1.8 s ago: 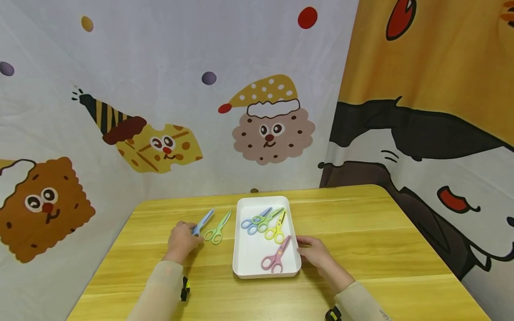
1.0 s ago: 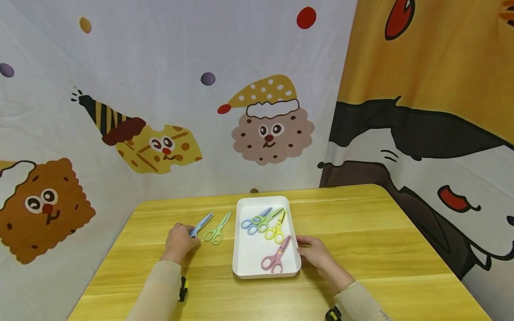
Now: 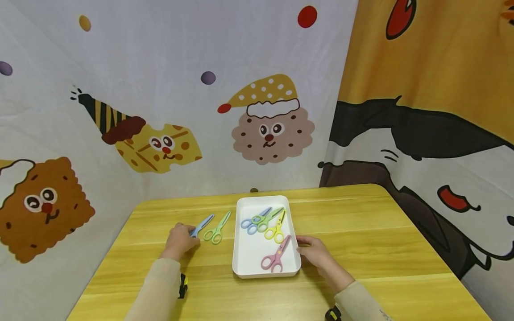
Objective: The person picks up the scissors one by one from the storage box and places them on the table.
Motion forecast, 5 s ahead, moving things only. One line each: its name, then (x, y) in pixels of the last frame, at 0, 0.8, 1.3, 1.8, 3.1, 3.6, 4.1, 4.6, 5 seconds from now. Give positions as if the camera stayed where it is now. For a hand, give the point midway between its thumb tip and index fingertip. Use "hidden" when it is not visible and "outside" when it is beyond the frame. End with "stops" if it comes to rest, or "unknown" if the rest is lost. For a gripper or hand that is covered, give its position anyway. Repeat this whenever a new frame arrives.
left hand: (196, 237) (196, 236) (196, 234) (196, 234) (216, 219) (235, 220) unknown

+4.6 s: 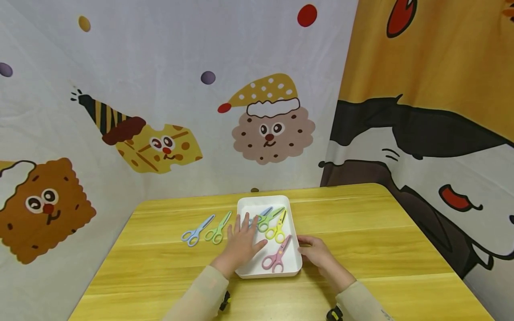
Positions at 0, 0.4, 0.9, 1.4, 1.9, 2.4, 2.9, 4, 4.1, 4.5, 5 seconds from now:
pink scissors: (278, 255) (278, 255) (278, 255) (278, 255) (276, 255) (275, 253) (273, 254) (269, 244) (269, 243) (268, 241) (259, 234)

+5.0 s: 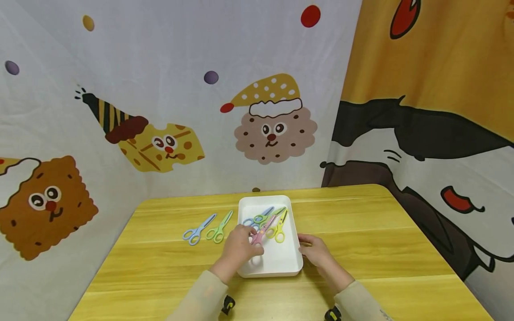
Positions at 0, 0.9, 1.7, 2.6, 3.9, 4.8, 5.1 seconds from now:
pink scissors: (260, 234) (237, 225) (219, 225) (202, 225) (185, 227) (178, 232) (178, 232)
left hand: (260, 245) (237, 236) (219, 233) (202, 234) (185, 236) (176, 242) (177, 242)

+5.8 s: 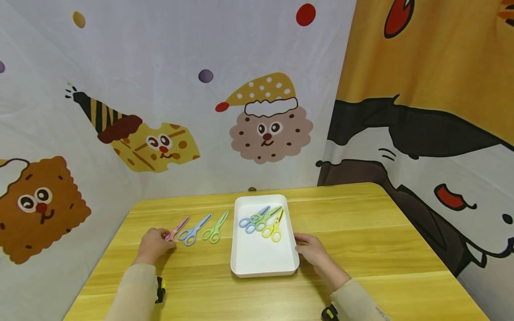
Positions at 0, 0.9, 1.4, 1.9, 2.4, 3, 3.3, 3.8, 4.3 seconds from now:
left hand: (172, 242) (171, 237) (171, 237) (169, 228) (181, 220) (202, 216) (211, 216) (226, 215) (240, 215)

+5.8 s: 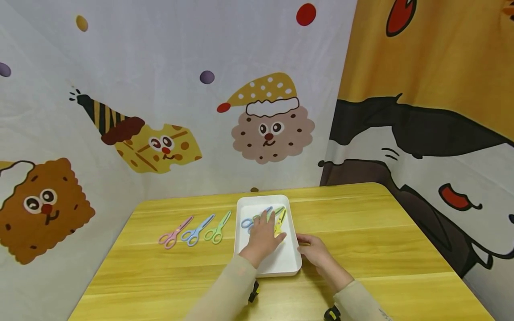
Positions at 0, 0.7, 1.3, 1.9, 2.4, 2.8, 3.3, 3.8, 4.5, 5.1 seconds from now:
yellow scissors: (278, 227) (279, 228) (280, 229) (280, 230) (278, 232) (273, 230) (267, 226) (257, 222) (244, 220) (233, 222)
left hand: (281, 223) (282, 232) (282, 238) (282, 241) (280, 244) (275, 240) (269, 236) (259, 231) (246, 228) (233, 230)

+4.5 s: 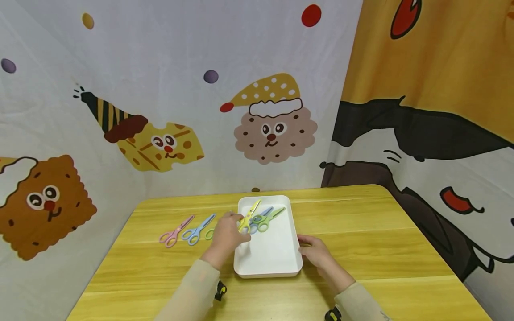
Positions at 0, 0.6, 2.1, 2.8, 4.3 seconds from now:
yellow scissors: (246, 220) (234, 222) (216, 237) (220, 249) (218, 257)
left hand: (247, 228) (235, 229) (215, 246) (220, 259) (219, 268)

